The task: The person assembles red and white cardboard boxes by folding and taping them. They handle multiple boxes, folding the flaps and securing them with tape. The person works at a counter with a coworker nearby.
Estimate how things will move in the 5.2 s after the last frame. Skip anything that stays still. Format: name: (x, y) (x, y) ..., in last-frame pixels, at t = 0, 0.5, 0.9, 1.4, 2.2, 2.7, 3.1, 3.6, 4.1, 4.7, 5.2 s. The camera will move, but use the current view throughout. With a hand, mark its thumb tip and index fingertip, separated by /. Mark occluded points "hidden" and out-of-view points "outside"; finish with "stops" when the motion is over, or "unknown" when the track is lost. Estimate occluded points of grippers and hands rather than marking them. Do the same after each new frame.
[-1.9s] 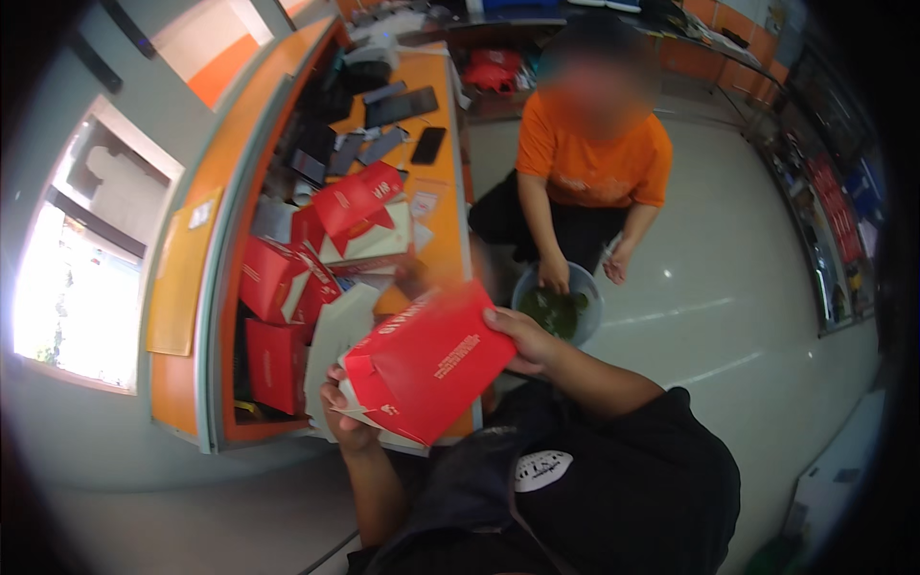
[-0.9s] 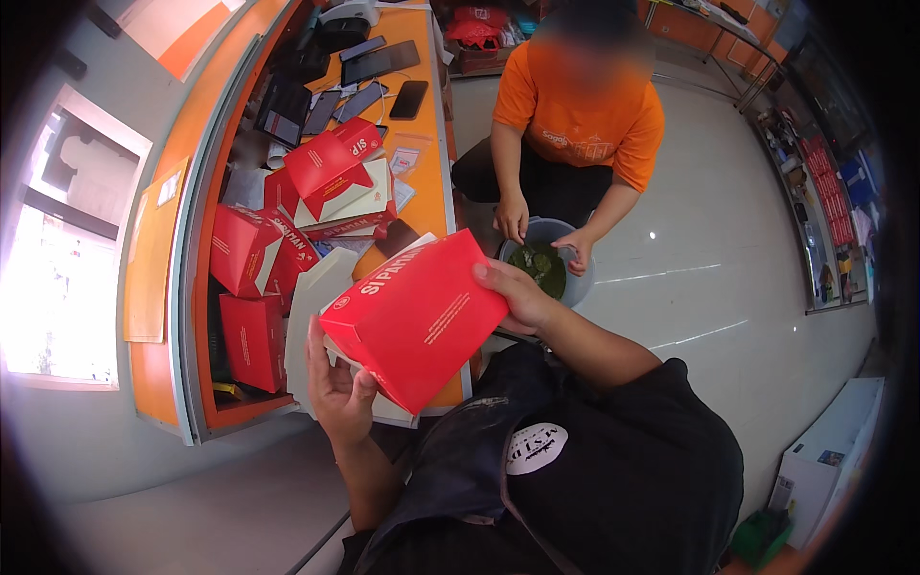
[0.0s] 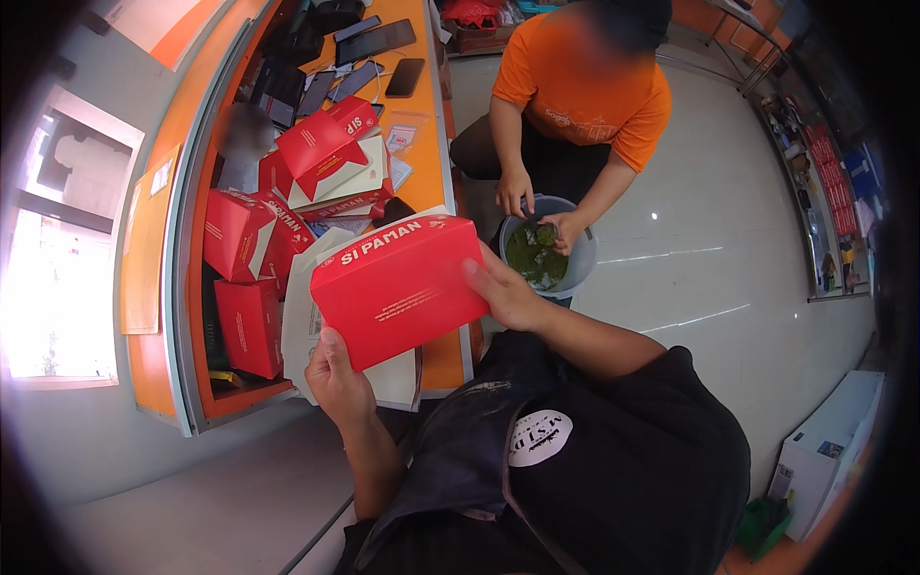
red and white cardboard box: (398, 289) (412, 288) (150, 313) stops
red and white cardboard box: hidden hidden hidden hidden (349, 331) (337, 330) (327, 308) (396, 289) (442, 328) (473, 351) (475, 349)
left hand: (324, 331)/(341, 307) (371, 349)/(318, 300) (160, 350)/(123, 351) (282, 323)/(263, 307) (291, 334)/(280, 331) (290, 360)/(280, 360) (246, 387)/(220, 361) (381, 380)/(404, 355) (444, 392)/(450, 378) (466, 418)/(472, 404) (479, 405)/(484, 390)
right hand: (461, 262)/(442, 233) (473, 281)/(452, 235) (424, 299)/(402, 265) (391, 284)/(388, 266) (395, 283)/(380, 278) (380, 293)/(366, 282) (391, 251)/(378, 244) (479, 255)/(465, 254) (472, 374)/(466, 352) (505, 398)/(499, 384) (516, 430)/(506, 420)

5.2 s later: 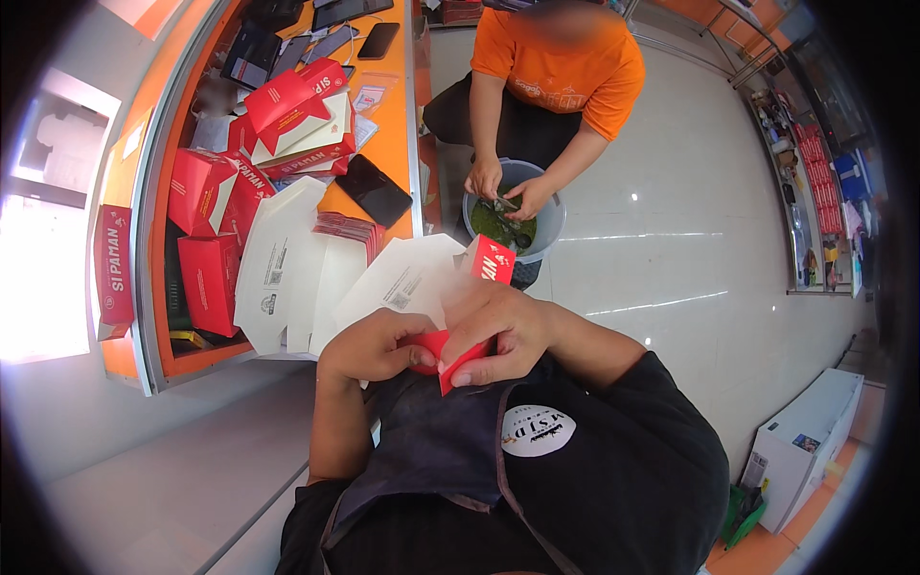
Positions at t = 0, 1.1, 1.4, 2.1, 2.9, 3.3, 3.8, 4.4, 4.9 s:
red and white cardboard box: (424, 299) (414, 295) (415, 293) (432, 284) (437, 288) (441, 288) (440, 287) (437, 282) (431, 274)
left hand: (430, 361)/(437, 346) (424, 317)/(411, 307) (420, 313)/(408, 306) (434, 321)/(407, 270) (464, 351)/(462, 330) (447, 319)/(450, 305) (456, 317)/(458, 307) (451, 318)/(456, 312) (432, 302)/(443, 292)
right hand: (461, 384)/(450, 372) (485, 341)/(485, 312) (487, 340)/(484, 317) (472, 281)/(472, 249) (476, 358)/(452, 337) (475, 299)/(470, 275) (476, 304)/(469, 293) (470, 311)/(468, 305) (472, 289)/(467, 275)

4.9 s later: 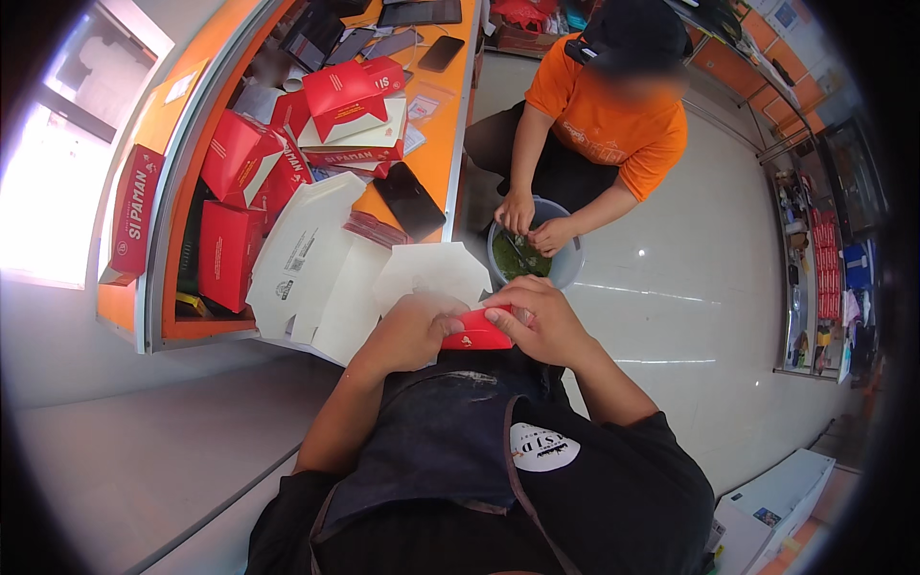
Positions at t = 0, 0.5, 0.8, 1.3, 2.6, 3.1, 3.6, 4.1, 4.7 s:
red and white cardboard box: (454, 296) (474, 290) (472, 303) (456, 271) (431, 277) (443, 274) (410, 292) (448, 316) (454, 334)
left hand: (449, 322)/(461, 315) (457, 315)/(446, 260) (434, 304)/(426, 292) (420, 261)/(408, 252) (402, 291)/(384, 252) (296, 357)/(374, 268) (364, 287)/(372, 271) (406, 283)/(408, 263) (406, 318)/(402, 259)
right hand: (492, 319)/(490, 304) (527, 282)/(522, 277) (498, 314)/(501, 283) (481, 257)/(493, 236) (445, 325)/(434, 289) (428, 356)/(401, 306) (450, 328)/(445, 271) (507, 257)/(472, 246) (483, 285)/(474, 249)

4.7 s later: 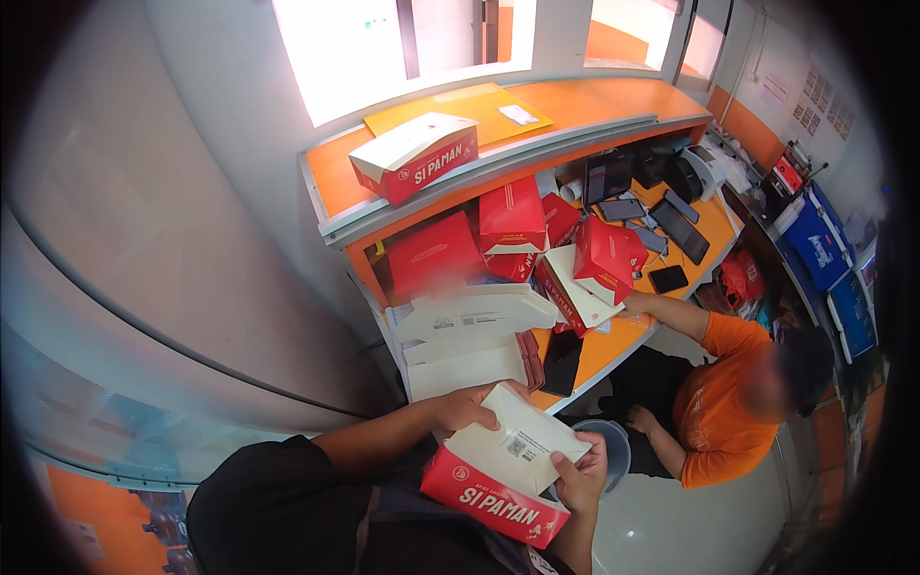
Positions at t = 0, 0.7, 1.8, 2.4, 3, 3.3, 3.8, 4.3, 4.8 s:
red and white cardboard box: (506, 467) (526, 384) (549, 328) (525, 329) (589, 424) (570, 432) (572, 425) (567, 412) (556, 386)
left hand: (493, 429)/(530, 395) (495, 367)/(526, 370) (511, 291)/(559, 298) (505, 303)/(552, 310) (559, 412)/(581, 345) (529, 398)/(551, 377) (543, 391)/(537, 368) (547, 393)/(552, 365) (510, 406)/(534, 343)
right hand: (554, 459)/(573, 435) (557, 441)/(598, 416) (547, 409)/(596, 366) (542, 410)/(571, 380) (637, 466)/(626, 432) (628, 461)/(612, 430) (621, 455)/(607, 426) (606, 456)/(610, 427) (596, 451)/(619, 415)

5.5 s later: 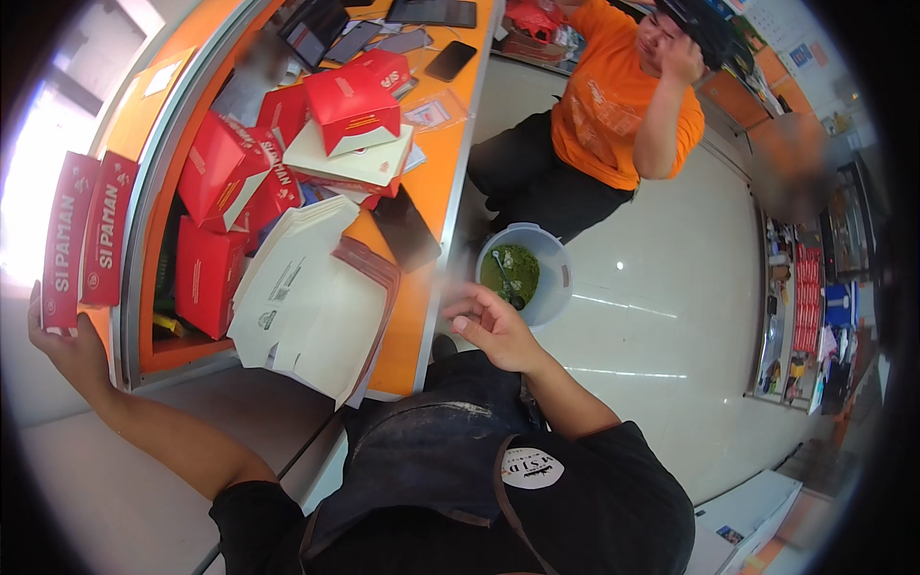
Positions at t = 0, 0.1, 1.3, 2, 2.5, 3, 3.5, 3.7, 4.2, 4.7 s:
red and white cardboard box: (68, 241) (66, 243) (82, 215) (85, 213) (85, 213) (85, 213) (85, 213) (85, 213) (272, 385) (243, 311)
stack of flat box blanks: (313, 299) (313, 299) (313, 299) (302, 326) (324, 360) (351, 359) (329, 323) (318, 318) (314, 313) (346, 364)
left hand: (68, 300)/(40, 285) (63, 304)/(34, 294) (81, 268)/(38, 287) (381, 341)/(374, 337) (405, 395)/(402, 384) (423, 408)/(424, 398) (401, 357)/(402, 350) (377, 338)/(377, 333) (362, 347)/(363, 327) (378, 359)/(377, 345)
right hand: (458, 323)/(447, 289) (457, 321)/(447, 288) (443, 316)/(433, 294) (388, 304)/(384, 277) (426, 348)/(412, 322) (429, 351)/(420, 303) (408, 302)/(397, 274) (388, 308)/(385, 264) (318, 385)/(247, 370) (249, 333)/(215, 257)

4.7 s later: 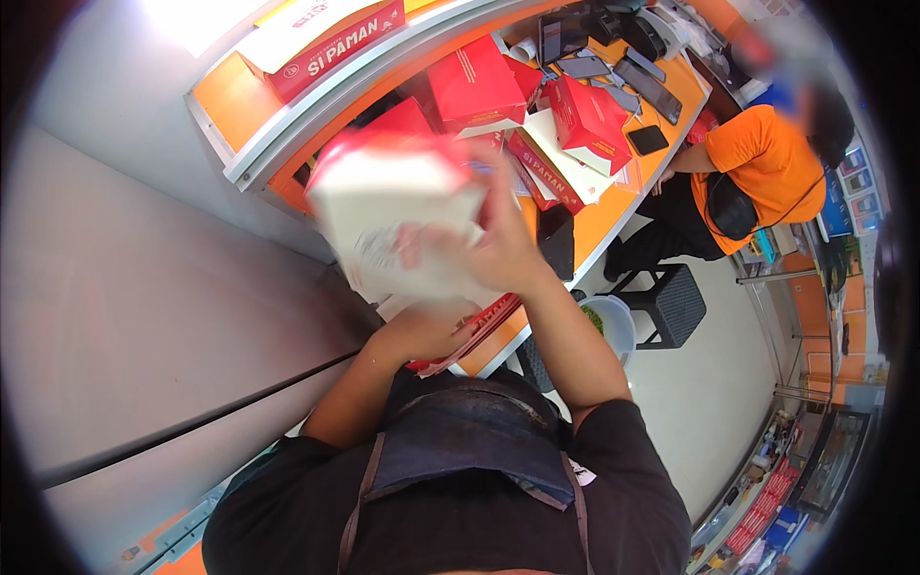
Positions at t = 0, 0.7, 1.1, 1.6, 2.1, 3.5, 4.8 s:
red and white cardboard box: (395, 213) (596, 55) (516, 49) stops
stack of flat box blanks: (453, 319) (437, 263) (440, 262) (515, 268) stops
unfolded red and white box blank: hidden hidden hidden (462, 241) (492, 288) (434, 283) (448, 282)
left hand: (471, 332)/(472, 319) (465, 328)/(467, 311) (460, 346)/(465, 327) (463, 352)/(475, 330) (444, 391)/(469, 376) (426, 356)/(443, 342) (448, 347)/(450, 343)
right hand: (428, 235)/(451, 152) (626, 55)/(658, 83) (545, 62)/(555, 61) (501, 322)/(502, 310) (556, 320)/(566, 315) (491, 382)/(487, 376) (483, 368)/(473, 351)

